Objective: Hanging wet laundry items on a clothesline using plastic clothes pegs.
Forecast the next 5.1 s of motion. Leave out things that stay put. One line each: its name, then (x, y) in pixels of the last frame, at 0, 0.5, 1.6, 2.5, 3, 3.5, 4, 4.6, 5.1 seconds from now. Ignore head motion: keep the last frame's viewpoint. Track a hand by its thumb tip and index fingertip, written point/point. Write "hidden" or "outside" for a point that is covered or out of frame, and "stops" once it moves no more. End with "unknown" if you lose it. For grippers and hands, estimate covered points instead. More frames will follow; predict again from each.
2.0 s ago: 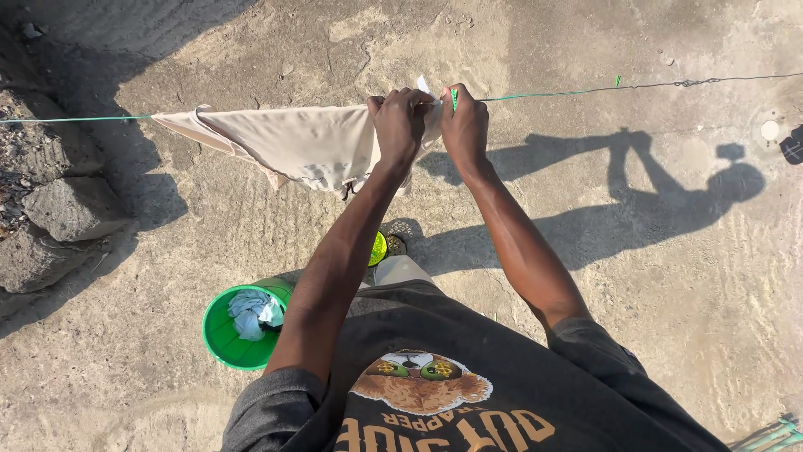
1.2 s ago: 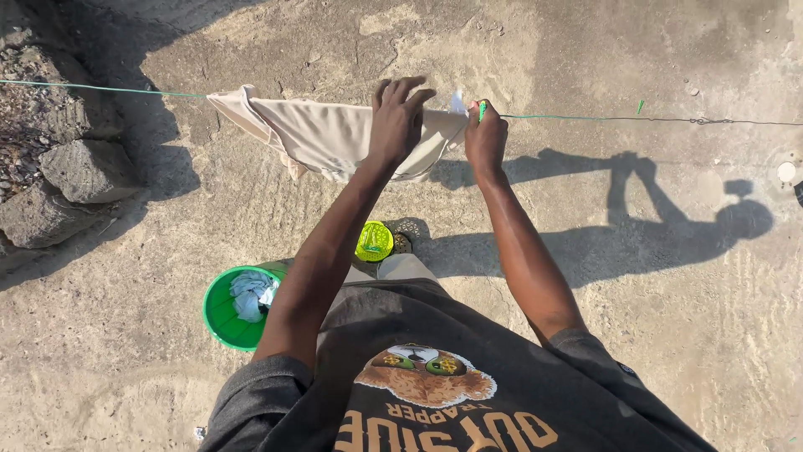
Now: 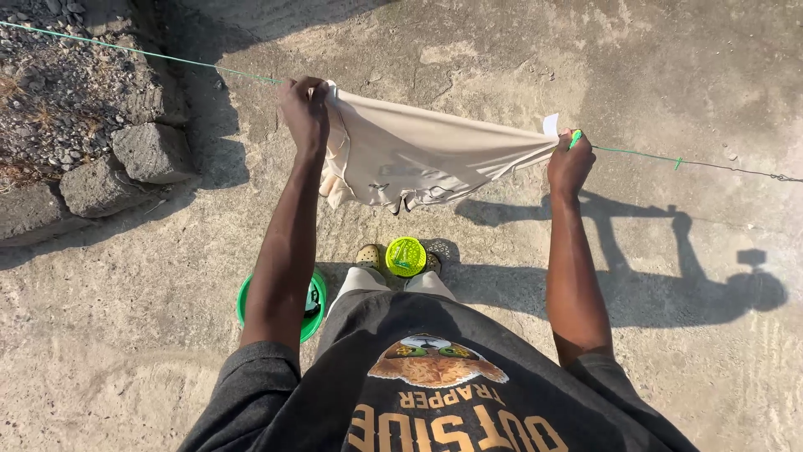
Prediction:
beige shirt: (420, 151) (400, 149) (399, 183) (398, 178) (404, 185) (422, 186) (430, 181) (449, 171) (429, 178)
green clothes peg: (575, 139) (555, 125) (301, 122) (310, 118) (317, 119) (323, 120) hidden hidden (337, 114)
left hand: (326, 87)/(322, 83) (326, 90)/(325, 96) (336, 110)/(341, 108) (342, 112)/(341, 112) (352, 110)/(345, 110) (351, 114)/(347, 112) (355, 113)/(349, 113) (358, 118)/(355, 119) (350, 113)/(344, 113)
right hand: (566, 131)/(565, 137) (572, 120)/(558, 121) (356, 88)/(359, 91) (349, 101)/(353, 102) (345, 105)/(349, 106) (347, 103)/(366, 100) (356, 109)/(370, 116) (364, 118)/(372, 123) (352, 116)/(371, 123)

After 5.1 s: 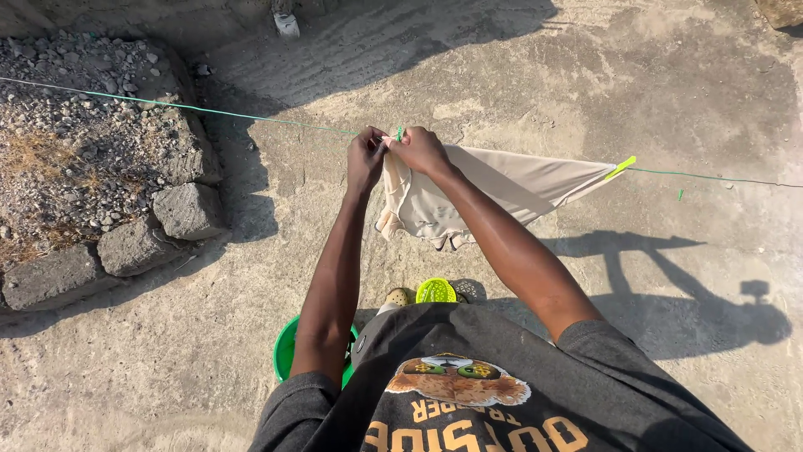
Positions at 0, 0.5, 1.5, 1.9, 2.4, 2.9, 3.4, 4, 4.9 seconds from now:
beige shirt: (489, 186) (506, 182) (506, 182) (493, 176) (477, 172) (465, 178) (470, 181) (464, 174) (447, 149)
green clothes peg: (400, 133) (395, 114) stops
yellow clothes peg: (621, 167) (621, 167) (621, 167) (621, 167) (621, 167) (621, 167) (621, 167) (621, 167) (614, 152)
yellow clothes peg: hidden (453, 152) (505, 143) (524, 134) (504, 136) (491, 143) hidden hidden (549, 116)
left hand: (390, 141)/(384, 141) (394, 132)/(380, 114) (467, 148)/(472, 172) (463, 133)/(463, 120) (455, 142)/(457, 141) (459, 146)/(462, 146) (458, 148)/(460, 148) (461, 151)/(464, 150) (542, 147)/(559, 126)
right hand: (391, 143)/(407, 150) (450, 113)/(443, 110) (471, 139)/(467, 146) (509, 124)/(504, 123) (474, 133)/(472, 136) (469, 149)/(466, 144) (466, 144)/(469, 143) (470, 145)/(472, 156) (587, 142)/(591, 138)

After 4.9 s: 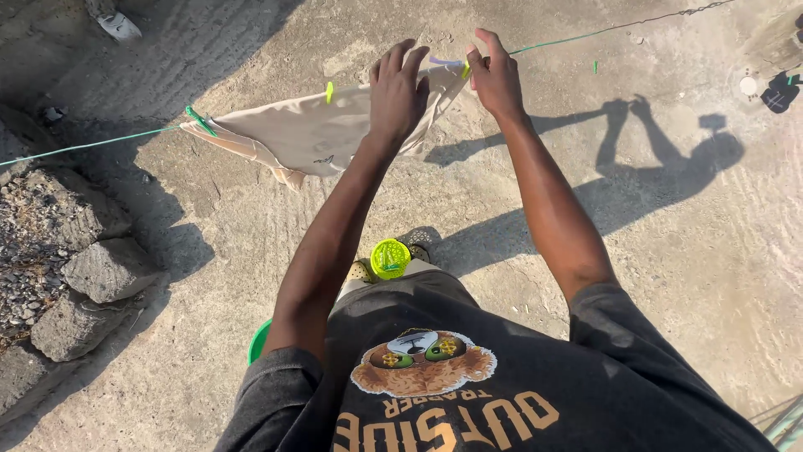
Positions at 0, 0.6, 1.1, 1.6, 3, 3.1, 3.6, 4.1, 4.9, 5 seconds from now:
beige shirt: (324, 132) (323, 138) (299, 152) (295, 144) stops
yellow clothes peg: (467, 70) (444, 71) (411, 84) (411, 84) hidden hidden hidden hidden hidden hidden
left hand: (419, 83)/(423, 54) (430, 85)/(426, 89) (398, 106)/(402, 94) (367, 185)/(376, 165) (319, 291)/(322, 273) (318, 292)/(321, 274) (333, 274)/(335, 261) (378, 259)/(373, 251) (409, 265)/(408, 264) (417, 269)/(416, 264)
right hand: (469, 52)/(474, 45) (433, 69)/(433, 78) (426, 122)/(435, 105) (409, 132)/(411, 136) (362, 253)/(357, 248) (358, 249)/(352, 245) (360, 236)/(359, 240) (397, 237)/(394, 236) (414, 247)/(418, 235) (417, 249)/(423, 235)

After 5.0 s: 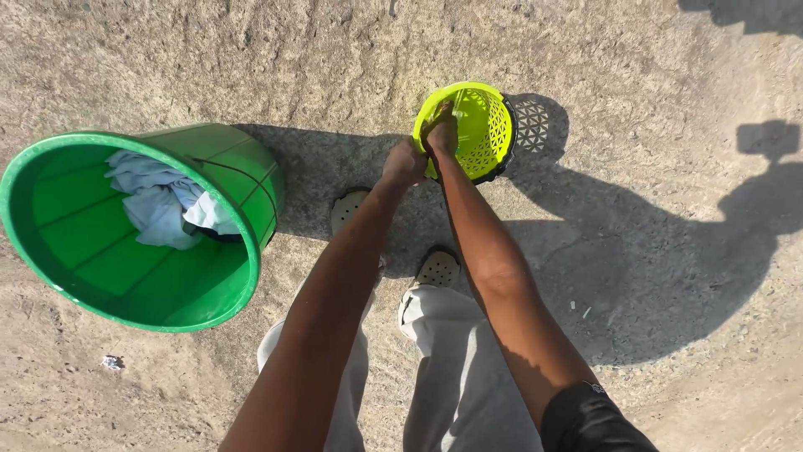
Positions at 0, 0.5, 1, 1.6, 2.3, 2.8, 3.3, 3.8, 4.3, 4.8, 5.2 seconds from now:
bunch of yellow and white pegs: (445, 113) (441, 112) (450, 116) (405, 206) (285, 259) (229, 235) (228, 256) (227, 282) (226, 314) outside outside
white jersey with red trim: (156, 197) (156, 197) (156, 197) (156, 197) (156, 197) (156, 197) (193, 214) (191, 230) (84, 370) outside outside
left hand: (424, 166)/(424, 154) (408, 144)/(397, 132) (381, 184)/(376, 175) (355, 206)/(367, 202) (258, 280)/(258, 264) (216, 294)/(199, 280) (157, 323)/(185, 290) (171, 317)/(193, 293) (192, 311)/(212, 291) (169, 360)/(196, 338) outside
right hand: (425, 119)/(446, 102) (441, 105)/(437, 105) (447, 91)/(438, 93) (380, 170)/(370, 167) (237, 249)/(236, 239) (224, 247)/(223, 233) (239, 214)/(253, 210) (259, 216)/(260, 202) (206, 305)/(203, 302) outside outside

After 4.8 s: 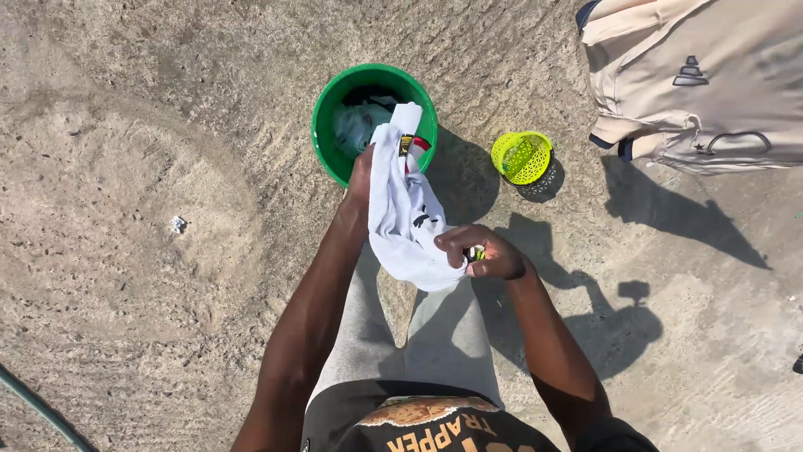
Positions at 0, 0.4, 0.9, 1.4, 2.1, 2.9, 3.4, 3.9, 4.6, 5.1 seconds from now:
bunch of yellow and white pegs: (477, 254) (538, 282) (709, 370) (779, 435) outside outside outside outside outside hidden
white jersey with red trim: (404, 207) (504, 206) (684, 304) (802, 413) outside outside outside outside outside (787, 350)
left hand: (386, 141)/(403, 141) (534, 206)/(555, 157) (729, 332)/outside outside outside outside outside (795, 363)/outside outside outside
right hand: (475, 277)/(471, 265) (511, 286)/(501, 265) (754, 339)/(744, 318) outside outside outside outside outside outside (756, 317)/(786, 311)

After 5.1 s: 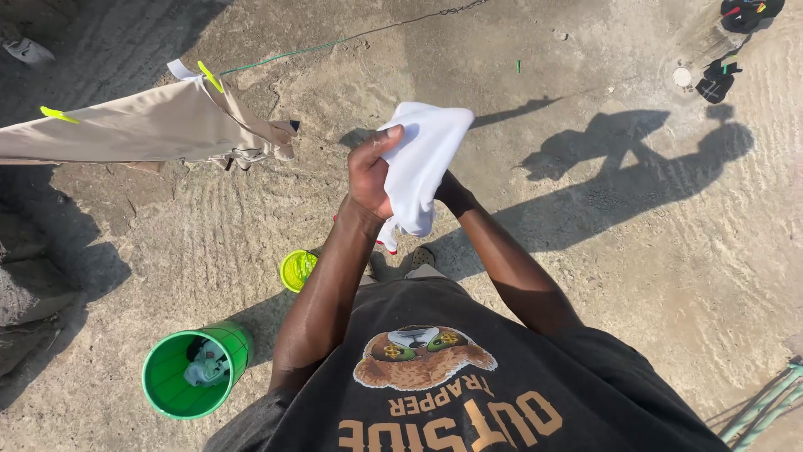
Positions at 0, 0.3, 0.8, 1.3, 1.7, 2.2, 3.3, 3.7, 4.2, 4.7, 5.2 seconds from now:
bunch of yellow and white pegs: hidden hidden hidden (427, 171) (432, 184) (477, 164) (467, 150) (501, 124) (526, 80) (542, 82) (524, 103)
white jersey with red trim: (420, 161) (388, 176) (416, 123) (385, 132) (393, 147) (405, 152) (366, 128) (393, 115) (443, 114) (468, 109) (423, 127)
left hand: (391, 132)/(426, 123) (323, 147)/(351, 140) (319, 128)/(336, 132) (392, 164)/(395, 151) (396, 163)/(381, 138) (345, 132)/(363, 130) (303, 50)/(318, 48) (288, 33)/(303, 41) (375, 79)/(368, 69) (435, 130)/(432, 137) (370, 71)/(373, 96)
right hand: (419, 159)/(423, 137) (439, 131)/(431, 118) (477, 52)/(452, 39) (388, 130)/(378, 119) (393, 148)/(384, 128) (453, 114)/(444, 108) (433, 136)/(445, 130) (504, 71)/(485, 91) (527, 35)/(493, 31) (547, 54)/(514, 11) (491, 71)/(487, 47)

